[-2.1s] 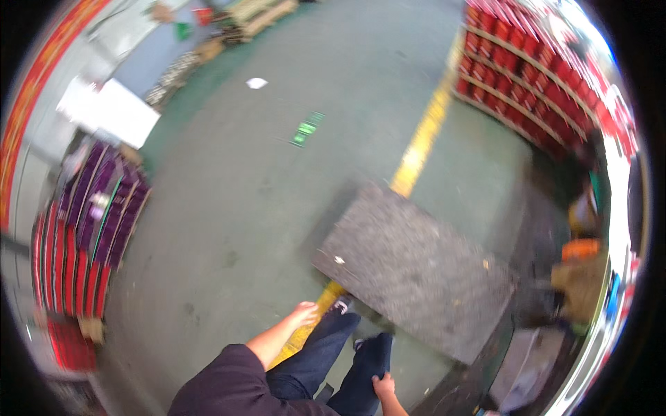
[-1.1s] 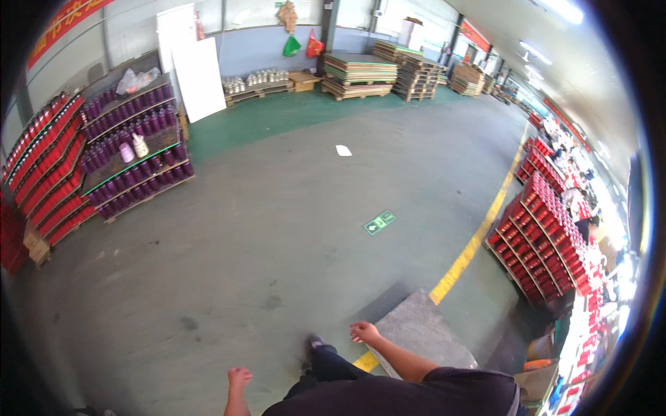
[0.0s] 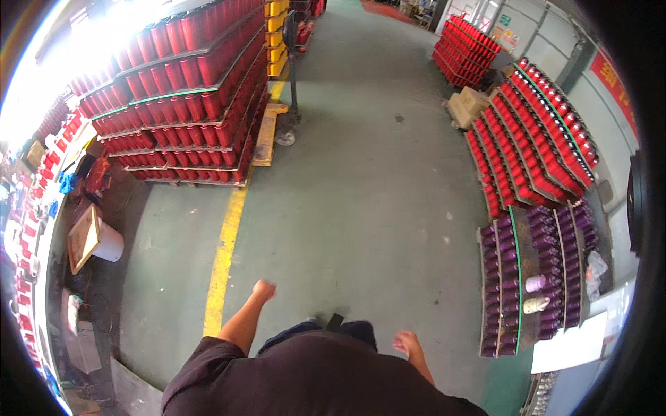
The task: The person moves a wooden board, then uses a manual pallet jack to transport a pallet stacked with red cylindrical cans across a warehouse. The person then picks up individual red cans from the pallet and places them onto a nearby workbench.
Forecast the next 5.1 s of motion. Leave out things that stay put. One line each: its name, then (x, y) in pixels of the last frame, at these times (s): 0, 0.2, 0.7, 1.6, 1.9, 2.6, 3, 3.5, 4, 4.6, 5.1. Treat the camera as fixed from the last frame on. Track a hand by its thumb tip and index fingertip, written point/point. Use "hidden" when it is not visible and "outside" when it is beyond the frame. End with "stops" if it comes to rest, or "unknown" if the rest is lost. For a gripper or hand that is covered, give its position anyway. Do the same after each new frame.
yellow manual pallet jack with black handle: (281, 114) (281, 114) (281, 114) (305, 36) (307, 31) (349, 50) (333, 79) (347, 66) (347, 66) (331, 82) (343, 70)
left hand: (273, 294)/(270, 294) (310, 208)/(310, 210) (308, 87)/(302, 89) (288, 29)/(284, 29) (290, 28)/(286, 28) (358, 55)/(357, 53) (402, 116)/(400, 117) (384, 85)/(382, 84) (385, 88)/(382, 87) (403, 117)/(401, 118) (392, 97)/(390, 94)
right hand: (399, 333)/(398, 332) (398, 324)/(397, 327) (395, 127)/(398, 122) (292, 25)/(289, 23) (295, 24)/(291, 24) (360, 45)/(361, 43) (402, 103)/(400, 104) (386, 76)/(383, 74) (389, 77)/(381, 77) (404, 104)/(398, 104) (395, 86)/(391, 84)

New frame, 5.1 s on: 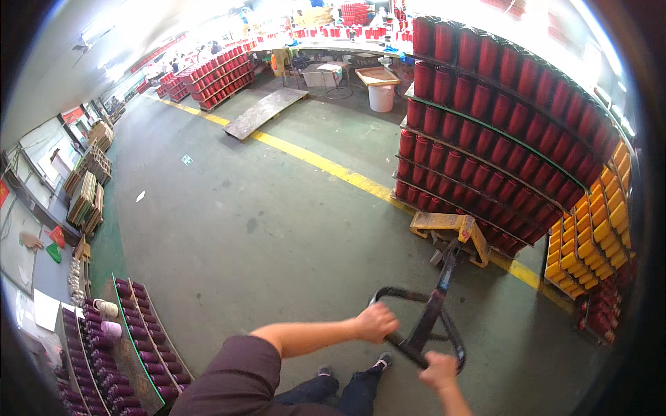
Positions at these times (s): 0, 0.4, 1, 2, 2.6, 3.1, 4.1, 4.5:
yellow manual pallet jack with black handle: (457, 243) (459, 248) (453, 248) (452, 254) (453, 250) (441, 256) (447, 249) (450, 244)
left hand: (384, 336)/(388, 328) (380, 338)/(381, 333) (355, 360)/(356, 357) (406, 313)/(412, 305) (361, 355)/(367, 349) (459, 252)/(463, 238) (426, 302)/(426, 292) (350, 367)/(350, 362)
right hand: (418, 371)/(426, 365) (420, 371)/(425, 364) (392, 385)/(394, 381) (456, 349)/(458, 341) (398, 382)/(401, 381) (504, 285)/(510, 280) (463, 340)/(471, 332) (375, 386)/(382, 381)

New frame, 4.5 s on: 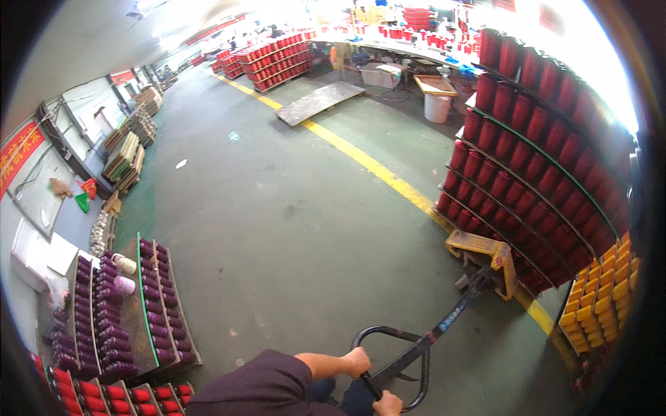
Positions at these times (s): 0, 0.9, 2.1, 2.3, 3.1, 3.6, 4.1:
left hand: (359, 373)/(361, 368) (359, 371)/(361, 364) (349, 375)/(354, 368) (405, 349)/(403, 342) (354, 369)/(352, 365) (372, 365)/(372, 358) (360, 370)/(360, 364)
right hand: (377, 398)/(385, 394) (375, 400)/(382, 396) (369, 402)/(375, 399) (430, 392)/(436, 389) (371, 401)/(377, 398) (393, 400)/(398, 396) (379, 401)/(384, 398)

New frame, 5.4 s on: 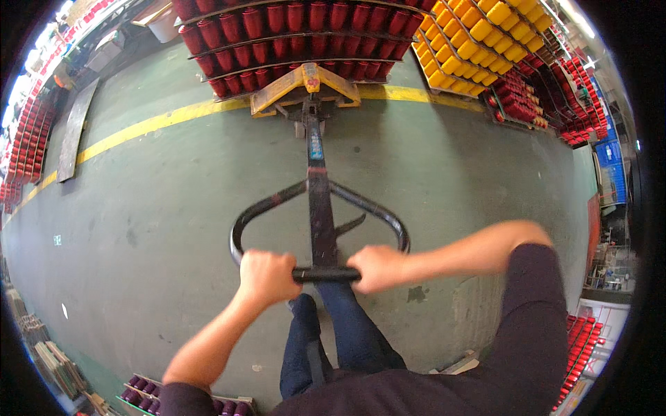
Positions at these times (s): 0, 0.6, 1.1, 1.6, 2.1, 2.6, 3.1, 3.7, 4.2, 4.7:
yellow manual pallet jack with black handle: (311, 106) (310, 115) (334, 166) (356, 158) (379, 163) (375, 119) (375, 102) (371, 76) (369, 72) (384, 60)
pallet stacked with red cylindrical cans: (297, 33) (297, 33) outside outside outside outside outside outside outside (420, 14)
left hand: (295, 278)/(283, 274) (298, 304)/(293, 301) (302, 276)/(298, 266) (300, 290)/(296, 278) (299, 302)/(296, 294) (320, 313)/(313, 309) (342, 293)/(334, 287) (369, 257)/(361, 254) (388, 237)/(380, 234) (423, 213)/(413, 213)
right hand: (360, 285)/(359, 275) (336, 302)/(337, 297) (361, 274)/(356, 263) (359, 284)/(356, 276) (361, 294)/(360, 289) (382, 297)/(379, 292) (406, 268)/(402, 264) (421, 232)/(415, 229) (431, 209)/(425, 208) (458, 191)/(449, 189)

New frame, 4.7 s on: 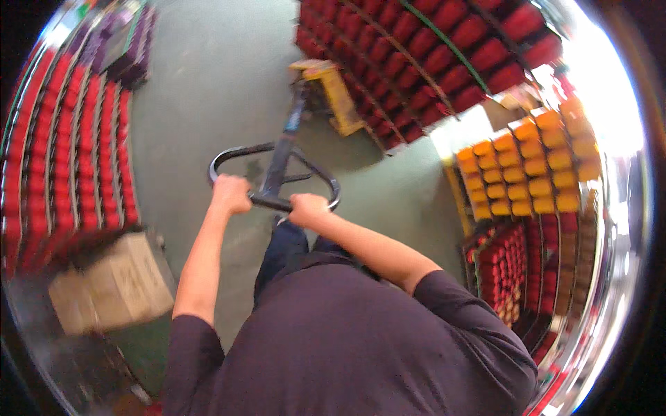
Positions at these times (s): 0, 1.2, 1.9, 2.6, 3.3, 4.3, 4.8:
yellow manual pallet jack with black handle: (307, 87) (328, 129) (316, 201) (322, 265) (324, 296) (340, 322) (345, 332)
pallet stacked with red cylindrical cans: (416, 57) (417, 96) (418, 123) (413, 234) (413, 261) (428, 304) (426, 322)
left hand: (241, 200)/(240, 196) (288, 245)/(286, 240) (300, 293)/(296, 288) (319, 330)/(316, 325) (285, 344)/(282, 338) (275, 356)/(273, 349) (286, 366)/(284, 361)
right hand: (294, 214)/(295, 209) (335, 247)/(333, 241) (341, 289)/(339, 283) (356, 319)/(355, 312) (320, 345)/(321, 339) (308, 361)/(309, 357) (316, 368)/(317, 363)

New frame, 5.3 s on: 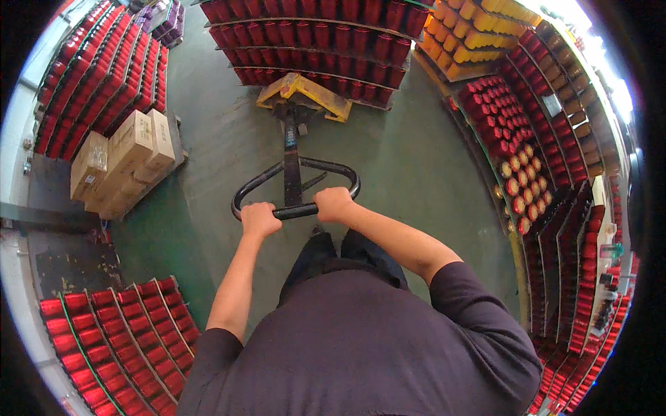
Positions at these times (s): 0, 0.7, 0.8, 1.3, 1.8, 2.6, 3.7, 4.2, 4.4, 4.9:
yellow manual pallet jack with black handle: (291, 106) (342, 128) (342, 137) (353, 182) (376, 210) (416, 263) (463, 322) (470, 356) (473, 366) (476, 385)
pallet stacked with red cylindrical cans: (312, 40) (368, 15) (369, 8) (389, 26) (410, 55) (462, 148) (517, 253) (526, 323) (529, 339) (524, 372)
left hand: (272, 221)/(271, 215) (305, 262)/(301, 258) (307, 269)/(303, 264) (327, 294)/(323, 287) (355, 322)/(348, 317) (424, 345)/(418, 340) (450, 376)/(446, 372) (441, 399)/(438, 396) (441, 406)/(438, 404) outside
right hand: (325, 213)/(324, 209) (357, 252)/(356, 245) (358, 258)/(357, 251) (375, 277)/(373, 271) (403, 304)/(400, 297) (458, 314)/(453, 309) (477, 347)/(474, 343) (471, 378)/(469, 374) (472, 386)/(469, 383) (471, 400)/(469, 397)

